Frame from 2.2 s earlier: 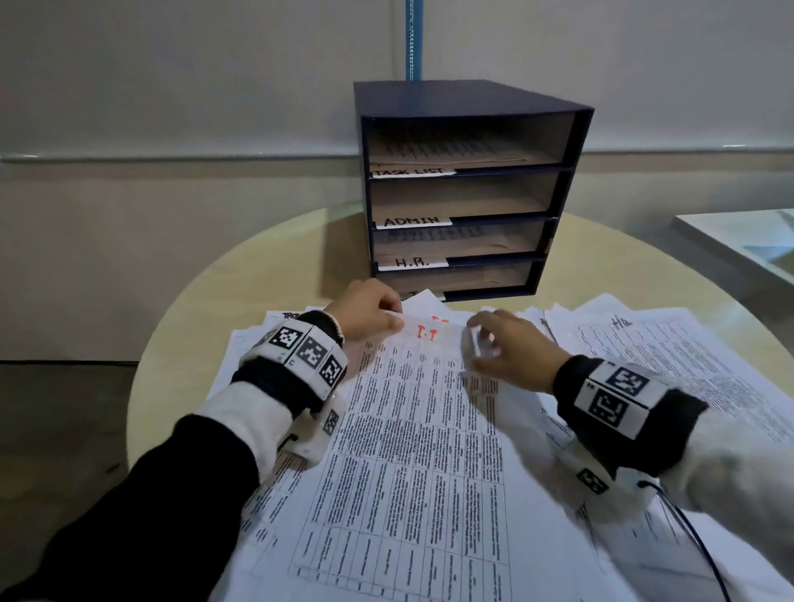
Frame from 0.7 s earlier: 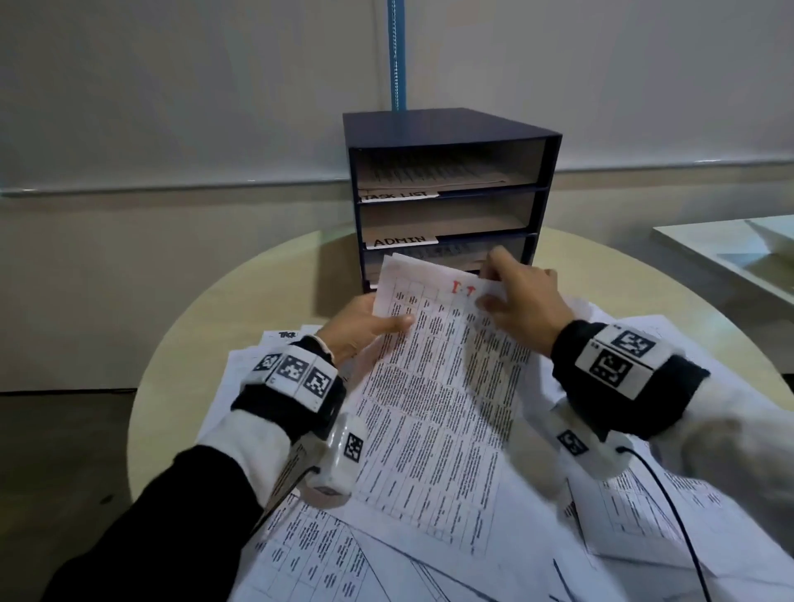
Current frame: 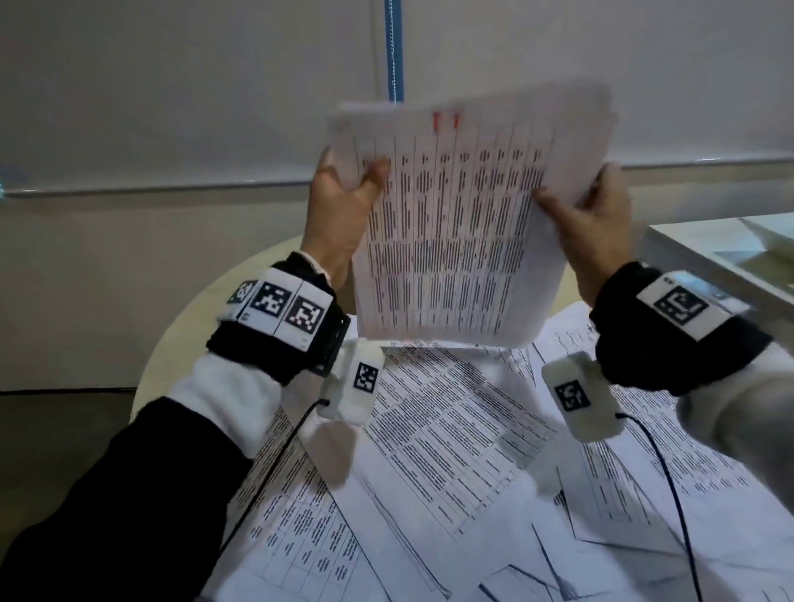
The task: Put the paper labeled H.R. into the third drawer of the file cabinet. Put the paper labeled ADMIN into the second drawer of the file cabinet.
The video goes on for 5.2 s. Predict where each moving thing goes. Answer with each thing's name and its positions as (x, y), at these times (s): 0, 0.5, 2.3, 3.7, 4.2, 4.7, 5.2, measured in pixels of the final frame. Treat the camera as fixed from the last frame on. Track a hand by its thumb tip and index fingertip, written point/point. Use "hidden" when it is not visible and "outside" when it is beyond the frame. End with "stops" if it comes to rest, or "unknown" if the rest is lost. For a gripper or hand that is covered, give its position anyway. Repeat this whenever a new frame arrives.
printed sheets marked I.T. in red: (457, 236) (461, 284) (436, 289) (441, 292) stops
bunch of printed sheets marked H.R.: (434, 416) (434, 416) (434, 416) (422, 425) (436, 433) (447, 449) (447, 435)
left hand: (385, 161)/(373, 148) (394, 239)/(397, 230) (418, 311)/(380, 331) (358, 339)/(359, 339) (384, 332)/(401, 329) (326, 354)/(332, 363) (341, 339)/(366, 325)
right hand: (531, 188)/(559, 172) (534, 238)/(547, 215) (486, 276)/(481, 283) (454, 378)/(451, 373) (465, 351)/(454, 329) (493, 383)/(493, 378) (460, 362)/(459, 354)

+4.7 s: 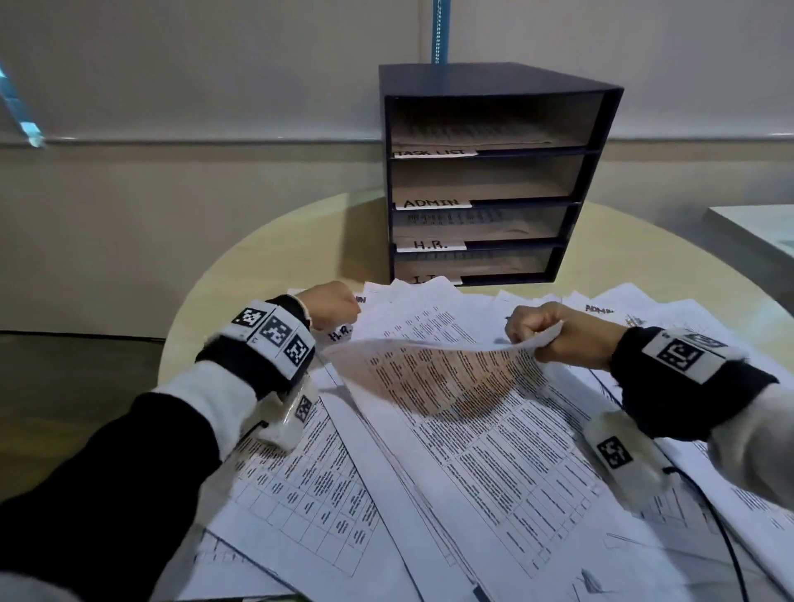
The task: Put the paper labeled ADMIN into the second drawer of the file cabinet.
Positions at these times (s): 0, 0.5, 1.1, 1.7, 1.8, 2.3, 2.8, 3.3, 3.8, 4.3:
bunch of printed sheets marked H.R.: (471, 425) (472, 411) (479, 404) (473, 397) (478, 362) (513, 183) (508, 294) (493, 292) (491, 227) (477, 219)
left hand: (352, 319)/(357, 328) (369, 305)/(395, 292) (384, 286)/(407, 290) (383, 281)/(390, 297) (384, 236)/(404, 274) (409, 163)/(413, 148) (427, 240)/(435, 233) (420, 264)/(423, 260) (437, 246)/(441, 248) (442, 256)/(429, 258)
right hand: (527, 362)/(530, 357) (495, 337)/(493, 329) (533, 339)/(517, 300) (517, 315)/(516, 321) (532, 289)/(534, 296) (619, 117)/(648, 105) (578, 233)/(591, 216) (576, 307)/(569, 302) (566, 264)/(562, 256) (525, 223)/(523, 218)

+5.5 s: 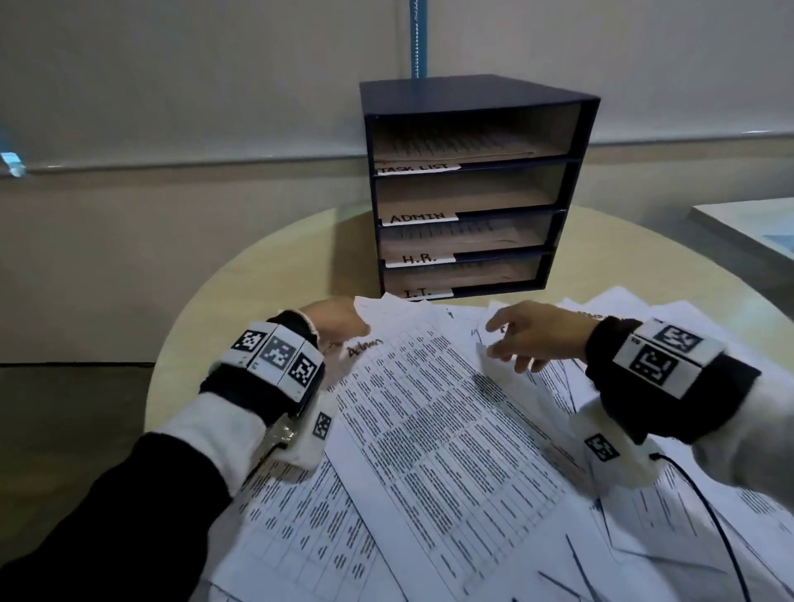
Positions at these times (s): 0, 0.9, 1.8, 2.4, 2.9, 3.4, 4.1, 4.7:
printed sheet marked Admin: (437, 434) (494, 354) (482, 323) (476, 210) (463, 202) (472, 193) (462, 195) (460, 192)
left hand: (370, 327)/(361, 332) (405, 277)/(406, 287) (401, 276)/(407, 277) (409, 240)/(421, 245) (398, 228)/(404, 226) (420, 224)/(405, 211) (444, 228)/(417, 223) (525, 267)/(513, 277)
right hand: (483, 349)/(484, 328) (583, 322)/(572, 308) (570, 319)/(548, 309) (554, 242)/(549, 231) (528, 216)/(526, 205) (529, 191)/(537, 180) (504, 196)/(507, 183) (610, 288)/(601, 281)

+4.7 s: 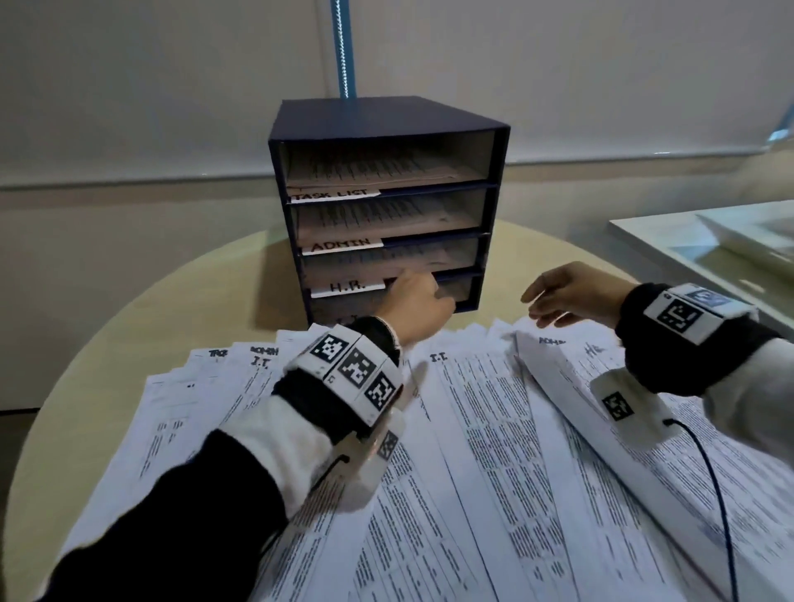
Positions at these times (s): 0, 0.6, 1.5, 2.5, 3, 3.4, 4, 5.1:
single printed sheet marked H.R.: (707, 465) (719, 482) (613, 498) (454, 429) (426, 385) (415, 338) (391, 272) (393, 263)
pair of printed sheets marked ADMIN: (608, 478) (608, 478) (451, 480) (432, 470) stops
left hand: (448, 296)/(437, 307) (544, 365)/(516, 354) (387, 409)/(390, 415) (365, 355)/(374, 352) (345, 327)/(350, 318) (335, 302)/(338, 302) (321, 286)/(325, 289) (361, 307)/(349, 305)
right hand: (533, 311)/(525, 305) (582, 370)/(559, 355) (475, 349)/(491, 349) (472, 317)/(492, 322) (479, 336)/(470, 329) (490, 369)/(476, 363) (462, 297)/(463, 279) (437, 285)/(438, 284)

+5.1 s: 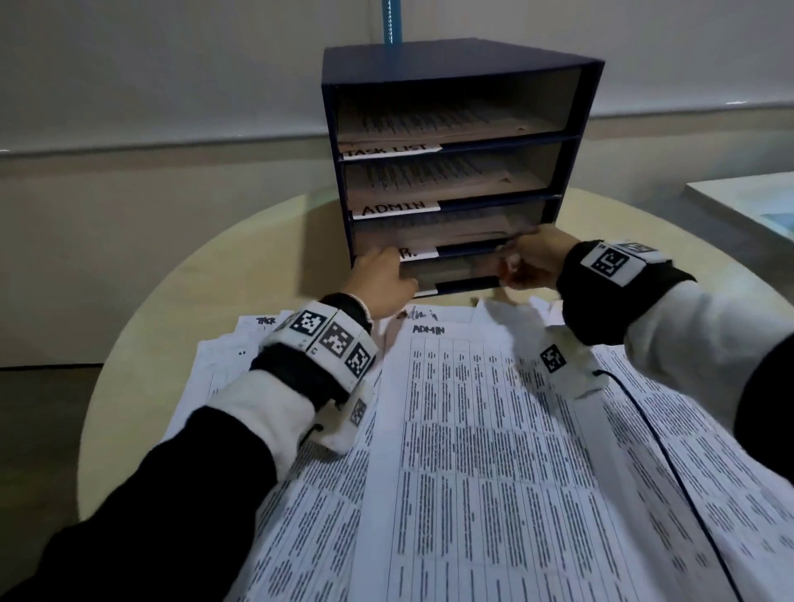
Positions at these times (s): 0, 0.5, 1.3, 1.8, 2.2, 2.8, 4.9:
pair of printed sheets marked ADMIN: (490, 453) (490, 456) (473, 374) (470, 302) (485, 315) (486, 353) (455, 179)
left hand: (414, 277)/(399, 275) (420, 356)/(404, 313) (395, 270)/(406, 272) (393, 212)/(370, 236) (380, 228)/(387, 257) (390, 233)/(407, 239) (409, 201)/(388, 204)
right hand: (497, 255)/(499, 253) (488, 373)/(487, 325) (553, 239)/(566, 248) (549, 283)/(572, 244) (571, 273)/(564, 251) (560, 283)/(583, 281) (512, 172)/(511, 164)

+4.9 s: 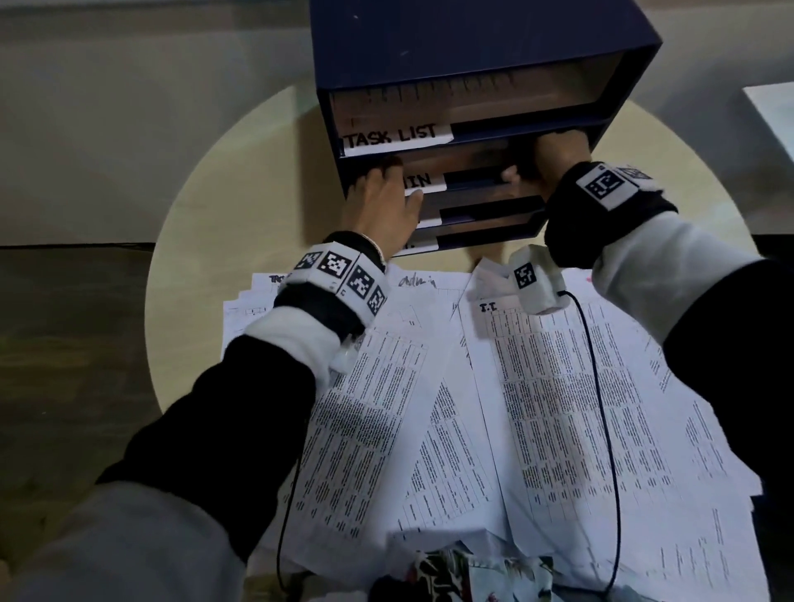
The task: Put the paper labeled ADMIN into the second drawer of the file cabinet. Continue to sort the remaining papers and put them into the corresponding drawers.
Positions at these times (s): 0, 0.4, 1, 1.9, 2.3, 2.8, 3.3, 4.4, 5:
printed sheet marked I.T. in black: (571, 428) (571, 428) (571, 428) (571, 428) (571, 438) (573, 448) (579, 475) (541, 458) (542, 455)
printed sheet marked I.T. in black: (354, 422) (354, 422) (354, 422) (354, 422) (354, 422) (355, 408) (372, 405) (364, 421) (416, 421)
left hand: (415, 185)/(392, 174) (418, 193)/(396, 182) (423, 199)/(401, 189) (463, 322)/(447, 301) (473, 330)/(484, 329) (383, 361)/(394, 299) (411, 320)/(404, 317) (361, 327)/(329, 297) (463, 320)/(439, 326)
right hand: (530, 139)/(529, 139) (519, 135)/(507, 136) (483, 164)/(480, 168) (541, 338)/(522, 332) (519, 348)/(522, 295) (519, 344)/(511, 339) (479, 356)/(478, 340) (465, 365)/(451, 353) (478, 347)/(476, 338)

